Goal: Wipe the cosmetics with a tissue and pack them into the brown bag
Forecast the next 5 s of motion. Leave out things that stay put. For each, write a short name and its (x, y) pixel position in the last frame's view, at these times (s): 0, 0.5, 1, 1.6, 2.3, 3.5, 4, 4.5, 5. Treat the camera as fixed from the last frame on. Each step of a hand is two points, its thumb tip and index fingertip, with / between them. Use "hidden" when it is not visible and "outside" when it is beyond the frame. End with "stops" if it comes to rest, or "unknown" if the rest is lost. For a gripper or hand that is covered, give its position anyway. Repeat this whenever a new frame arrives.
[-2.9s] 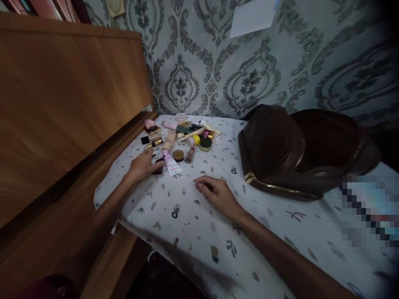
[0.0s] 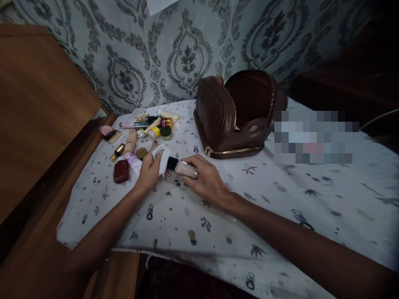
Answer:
white tissue: (163, 159) (172, 163) (159, 158) (156, 158) (154, 157) (175, 165) (166, 161) (174, 166) (176, 166)
left hand: (166, 148)/(168, 147) (173, 161)/(172, 150) (162, 154)/(164, 148) (155, 147)/(162, 156) (154, 149)/(160, 156) (171, 166)/(175, 150) (166, 160)/(165, 170) (173, 166)/(166, 174) (171, 170)/(176, 162)
right hand: (183, 174)/(181, 164) (180, 177)/(181, 171) (178, 168)/(179, 170) (178, 165)/(177, 165) (178, 166)/(177, 170) (182, 159)/(180, 166) (182, 159)/(180, 163) (179, 163)/(178, 168) (179, 162)/(177, 164)

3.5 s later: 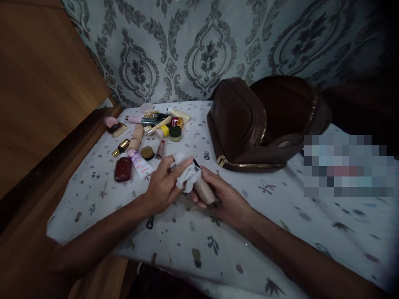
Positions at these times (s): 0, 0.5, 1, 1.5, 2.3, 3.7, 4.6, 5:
white tissue: (186, 174) (177, 167) (185, 175) (188, 175) (191, 181) (180, 170) (180, 168) (204, 203)
foundation bottle with black cap: (203, 186) (203, 183) (200, 187) (194, 187) (199, 182) (202, 189) (203, 186) (210, 174)
left hand: (183, 175)/(189, 157) (177, 166)/(174, 177) (184, 175)/(175, 183) (182, 179)/(189, 171) (187, 182)/(192, 174) (181, 172)/(175, 174) (181, 172)/(175, 173) (198, 202)/(205, 197)
right hand: (198, 170)/(192, 175) (199, 171)/(193, 173) (194, 174)/(189, 178) (195, 174)/(189, 173) (199, 170)/(190, 173) (197, 174)/(192, 167) (198, 171)/(194, 172) (209, 159)/(208, 162)

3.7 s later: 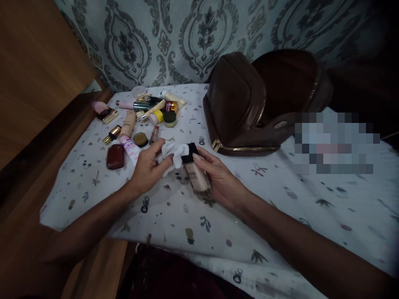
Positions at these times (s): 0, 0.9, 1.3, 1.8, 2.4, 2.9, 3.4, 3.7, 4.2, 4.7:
white tissue: (174, 154) (174, 152) (198, 185) (176, 154) (190, 173) (195, 174) (191, 177) (189, 181) (197, 184) (193, 184)
foundation bottle with black cap: (196, 171) (197, 169) (205, 157) (196, 173) (200, 152) (203, 155) (197, 158) (198, 157) (254, 158) outside
left hand: (175, 156)/(168, 158) (174, 156)/(169, 157) (192, 184)/(198, 180) (176, 157)/(171, 159) (196, 177)/(191, 164) (194, 181)/(190, 176) (193, 182)/(188, 176) (191, 182)/(190, 174) (191, 186)/(200, 177) (186, 183)/(195, 173)
right hand: (190, 156)/(186, 150) (192, 153)/(188, 155) (203, 142)/(203, 145) (190, 156)/(187, 158) (202, 149)/(205, 141) (205, 147)/(201, 143) (197, 154)/(191, 146) (192, 161)/(191, 150) (248, 160)/(256, 152) (372, 29)/outside

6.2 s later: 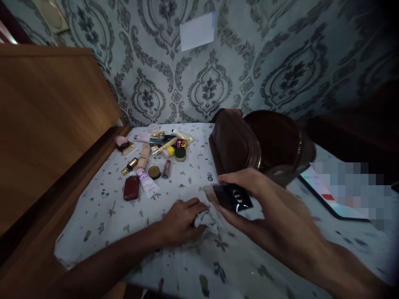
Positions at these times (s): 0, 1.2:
foundation bottle with black cap: (227, 198) (212, 182)
left hand: (204, 226)/(210, 213) (130, 137)/(131, 133)
right hand: (219, 204)/(217, 184) (217, 195)/(226, 169)

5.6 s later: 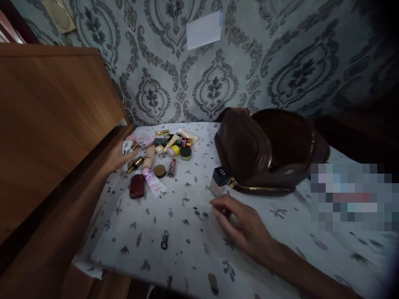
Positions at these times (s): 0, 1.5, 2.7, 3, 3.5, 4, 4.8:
white tissue: (128, 147) (191, 210) (179, 223) (184, 219) (182, 222) (182, 234) (176, 227)
square gold compact with glitter lid: (132, 154) (192, 222) (191, 228) (190, 234) (190, 233) (196, 225) (199, 214)
left hand: (138, 151)/(132, 143) (189, 206)/(192, 199) (167, 229)/(181, 213) (173, 221)/(187, 212) (173, 224)/(182, 213) (175, 245)/(183, 225) (176, 210)/(183, 211)
right hand: (216, 208)/(210, 207) (193, 234)/(198, 186) (195, 253)/(189, 201) (194, 248)/(192, 195) (193, 252)/(193, 194) (192, 251)/(193, 198) (200, 232)/(208, 191)

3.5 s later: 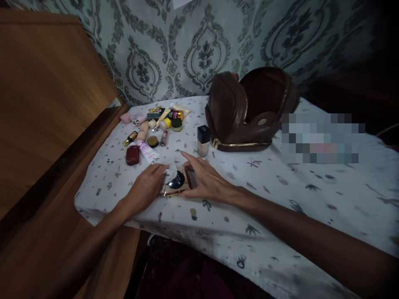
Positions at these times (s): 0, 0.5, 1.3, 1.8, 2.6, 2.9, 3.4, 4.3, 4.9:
white tissue: (171, 174) (170, 181) (164, 172) (161, 153) (160, 144) (164, 141) (167, 149) (170, 153) (176, 161)
square gold compact with glitter lid: (177, 181) (182, 175) (183, 162) (175, 160) (174, 144) (178, 145) (178, 146) (177, 162) (185, 166)
left hand: (163, 175)/(172, 168) (165, 190)/(171, 174) (162, 158)/(170, 162) (159, 143)/(168, 142) (160, 133)/(164, 142) (163, 139)/(169, 139) (164, 148)/(165, 150) (166, 148)/(177, 141) (177, 167)/(185, 160)
right hand: (180, 194)/(180, 152) (179, 194)/(181, 155) (184, 175)/(190, 142) (178, 173)/(181, 142) (182, 141)/(168, 150) (188, 141)/(171, 151) (185, 144)/(177, 148) (170, 179)/(174, 145) (167, 176)/(172, 156)

